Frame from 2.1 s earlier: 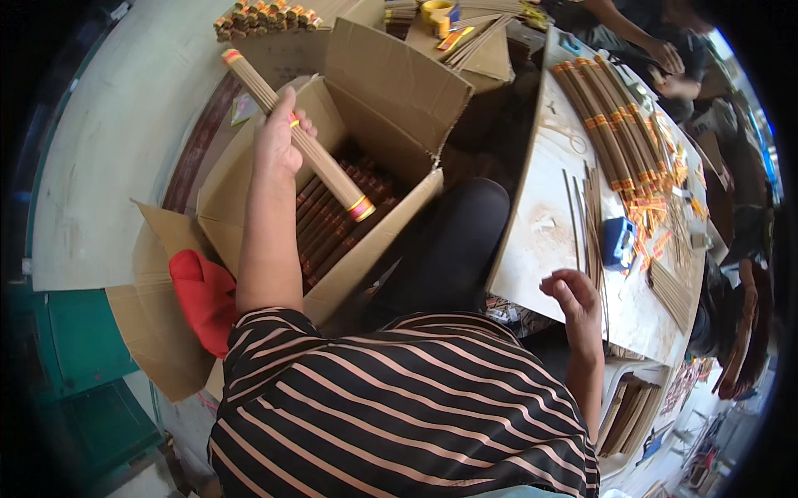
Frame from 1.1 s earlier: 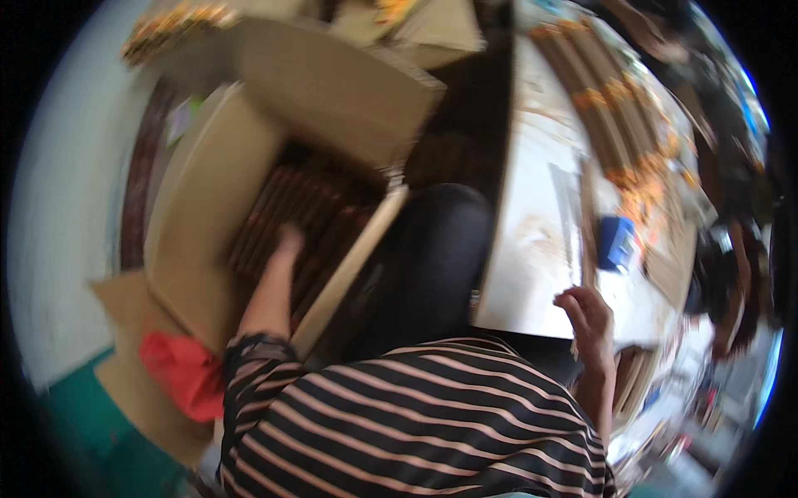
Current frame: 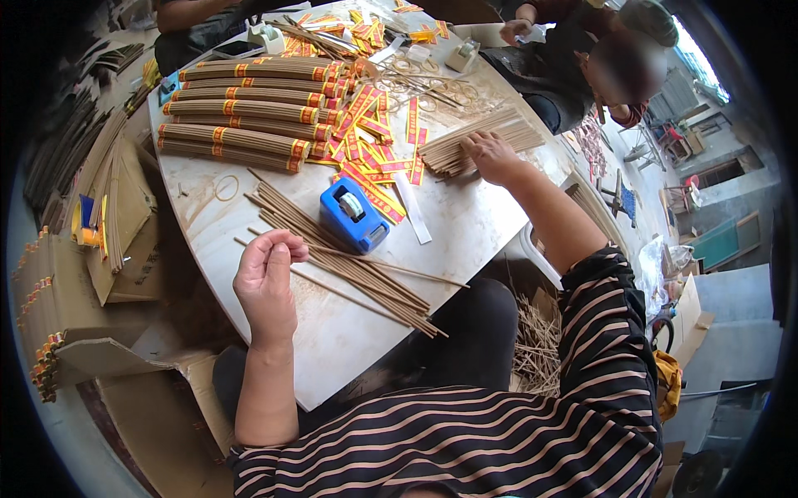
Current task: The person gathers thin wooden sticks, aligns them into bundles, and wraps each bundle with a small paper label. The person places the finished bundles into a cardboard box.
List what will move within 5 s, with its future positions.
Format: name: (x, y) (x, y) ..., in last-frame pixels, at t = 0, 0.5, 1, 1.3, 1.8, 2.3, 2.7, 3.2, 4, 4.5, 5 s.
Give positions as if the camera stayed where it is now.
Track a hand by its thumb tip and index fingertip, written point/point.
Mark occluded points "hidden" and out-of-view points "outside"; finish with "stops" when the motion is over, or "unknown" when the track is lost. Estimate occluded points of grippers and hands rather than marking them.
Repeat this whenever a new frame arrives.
thick bunch of wooden sticks: (480, 144) (492, 153) (495, 141) (542, 99) (552, 150) (549, 159) (406, 349) (299, 374) (287, 387) (293, 390) (296, 409)
left hand: (283, 244)/(289, 236) (280, 249)/(287, 242) (280, 252)/(288, 246) (281, 253)/(288, 245) (279, 259)/(285, 250) (290, 278)/(296, 269) (308, 347)/(318, 278) (234, 299)/(250, 317) (255, 299)/(265, 321) (237, 301)/(266, 301) (296, 327)/(299, 336)
right hand: (476, 156)/(462, 142) (478, 154)/(473, 151) (480, 139)/(480, 136) (520, 96)/(528, 88) (533, 127)/(533, 127) (506, 152)/(507, 156) (379, 350)/(388, 347) (329, 390)/(341, 378) (343, 405)/(349, 396) (347, 403)/(354, 393) (356, 414)/(358, 409)

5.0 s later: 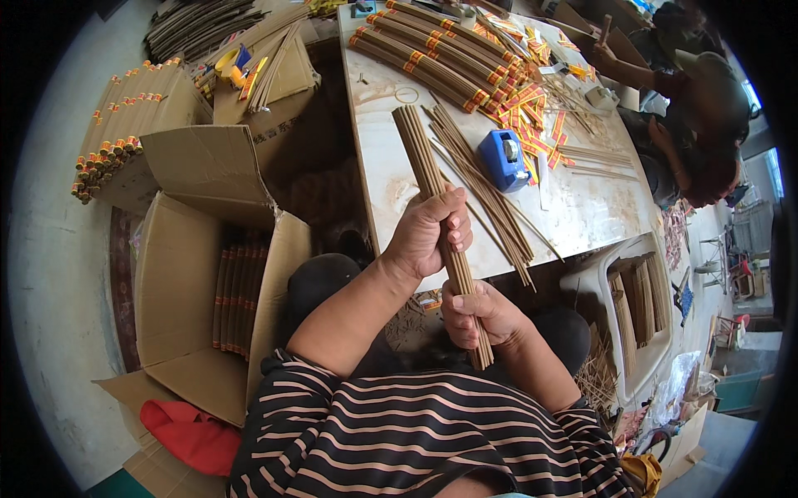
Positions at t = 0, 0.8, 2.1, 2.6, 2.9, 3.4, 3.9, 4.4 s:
thick bunch of wooden sticks: (444, 234) (456, 231) (421, 193) (428, 210) (411, 201) (434, 218) (435, 219) (424, 208)
single thin wooden stick: hidden hidden hidden hidden (483, 246) (618, 321) hidden hidden
left hand: (459, 189)/(451, 202) (450, 182)/(477, 186) (436, 175)/(444, 160) (430, 170)/(443, 161) (392, 148)/(403, 146) (411, 153)/(420, 155) (421, 165)/(433, 160) (421, 171)/(433, 159)
right hand: (454, 301)/(453, 303) (470, 278)/(446, 291) (448, 259)/(457, 254) (454, 265)/(460, 260) (544, 318)/(542, 304) (615, 369)/(619, 367) (582, 325)/(584, 317) (476, 279)/(477, 272)

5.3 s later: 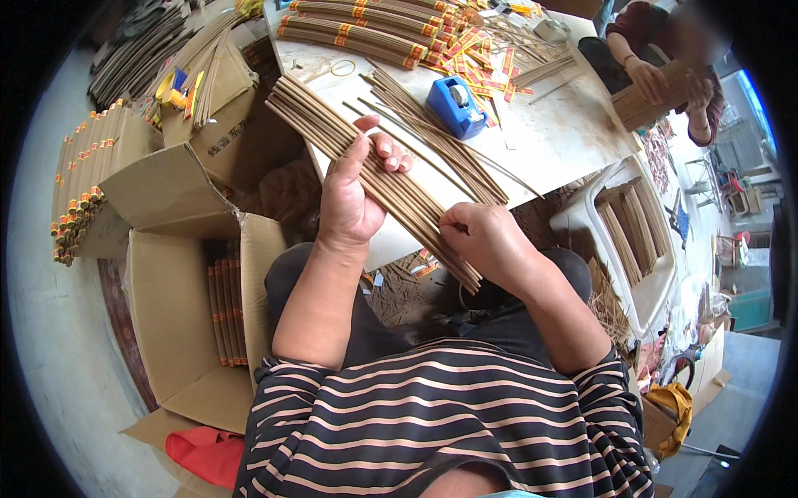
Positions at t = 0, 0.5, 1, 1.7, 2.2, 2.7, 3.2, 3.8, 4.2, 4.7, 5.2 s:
thick bunch of wooden sticks: (380, 182) (385, 185) (386, 185) (392, 193) (405, 194) (408, 202) (406, 199) (402, 200) (399, 203) (399, 201) (411, 205)
left hand: (361, 135)/(377, 119) (360, 135)/(378, 121) (337, 128)/(358, 125) (366, 138)/(385, 135) (374, 148)/(400, 137) (389, 155)/(400, 140) (381, 155)/(395, 139) (378, 151)/(387, 135) (385, 152)/(395, 141) (390, 148)/(397, 142) (389, 144)/(405, 145)
right hand: (445, 229)/(447, 228) (452, 235)/(458, 231) (634, 289)/(635, 285) (417, 259)/(406, 255) (446, 226)/(415, 237) (441, 235)/(414, 240) (443, 238)/(416, 237) (443, 237)/(419, 236) (445, 224)/(438, 226) (456, 231)/(455, 231) (657, 314)/(654, 317)

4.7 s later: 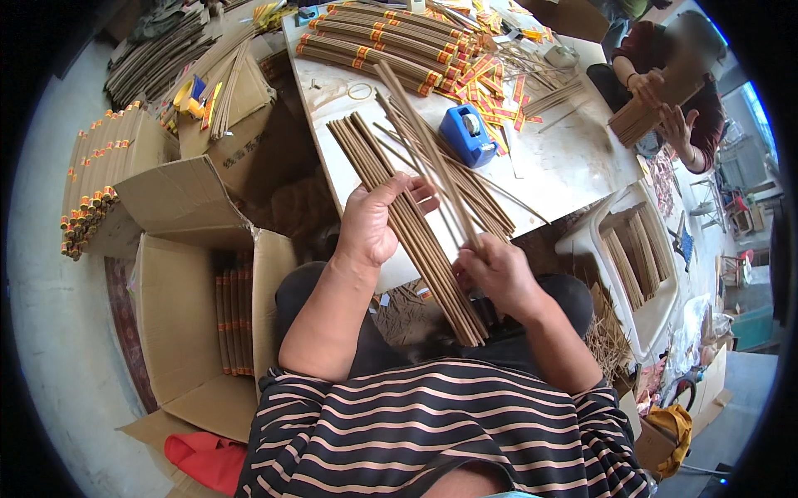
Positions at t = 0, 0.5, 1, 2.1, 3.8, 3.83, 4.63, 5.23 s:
thick bunch of wooden sticks: (409, 227) (420, 231) (413, 229) (382, 220) (394, 215) (396, 215) (374, 192) (383, 123)
small bunch of loose wooden sticks: (458, 172) (458, 172) (458, 172) (458, 172) (447, 138) (446, 137) (385, 194) hidden
left hand: (402, 176)/(409, 169) (401, 171)/(417, 172) (395, 173)/(414, 173) (370, 167)/(366, 179) (380, 161)/(384, 170) (379, 161)/(386, 169) (364, 148)/(369, 147) (441, 112)/(423, 77)
right hand: (462, 257)/(461, 257) (657, 337)/(654, 340) (476, 264)/(464, 270) (426, 272)/(431, 264) (480, 187)/(490, 183) (480, 186)/(491, 183) (429, 246)/(434, 218) (375, 177)/(380, 159)

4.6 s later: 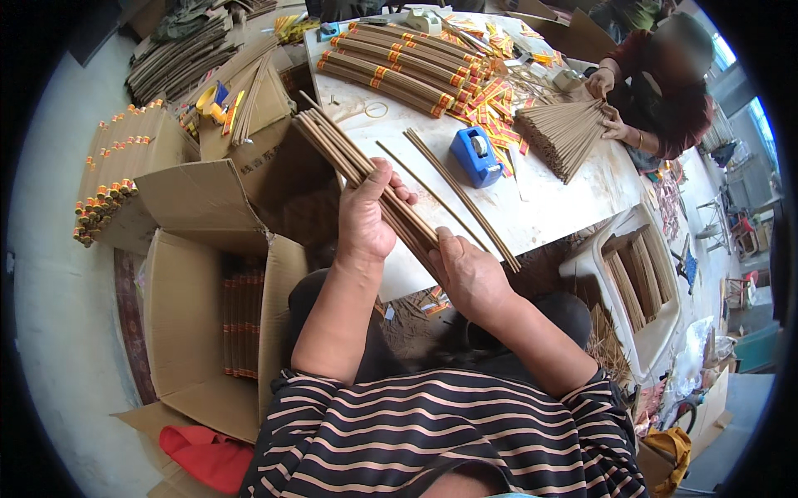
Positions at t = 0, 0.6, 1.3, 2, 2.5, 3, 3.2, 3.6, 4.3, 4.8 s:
thick bunch of wooden sticks: (387, 205) (398, 142) (403, 152) (420, 174) (440, 179) (412, 164) (395, 145) (384, 143) (413, 245) (407, 238)
left hand: (380, 164)/(384, 163) (450, 135)/(435, 102) (444, 155)/(436, 147) (442, 159)/(448, 136) (457, 167)/(453, 144) (445, 155)/(432, 147) (432, 127)/(421, 126) (419, 123)/(405, 121) (409, 172)/(401, 172) (402, 172)/(396, 179)
right hand: (434, 259)/(441, 233) (388, 192)/(393, 175) (385, 211)/(390, 201) (449, 150)/(441, 109) (481, 96)/(499, 83) unknown

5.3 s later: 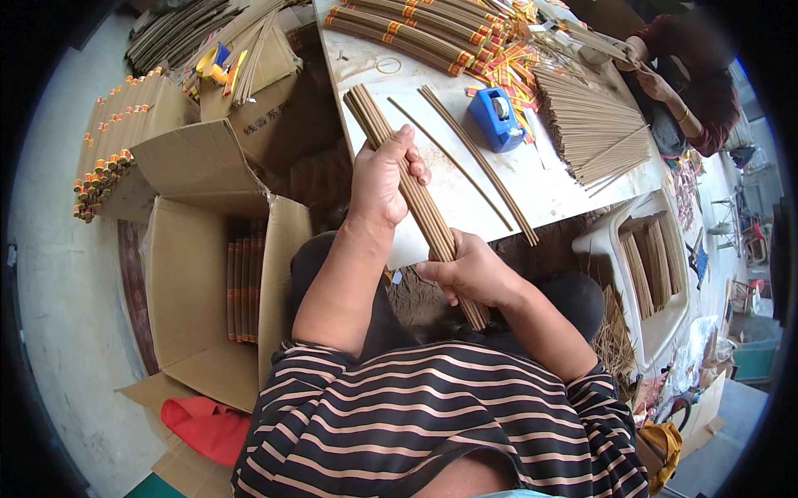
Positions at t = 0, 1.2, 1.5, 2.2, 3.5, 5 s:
thick bunch of wooden sticks: (418, 207) (411, 212) (414, 214) (387, 192) (409, 211) (405, 208)
left hand: (408, 127)/(403, 141) (397, 129)/(393, 149) (396, 130)/(392, 149) (367, 134)/(372, 147) (392, 132)/(385, 153) (396, 135)/(390, 152)
right hand: (419, 270)/(434, 260) (422, 276)/(427, 270) (422, 282)/(424, 277) (422, 272)/(436, 262) (420, 278)/(428, 277) (413, 269)/(425, 268)

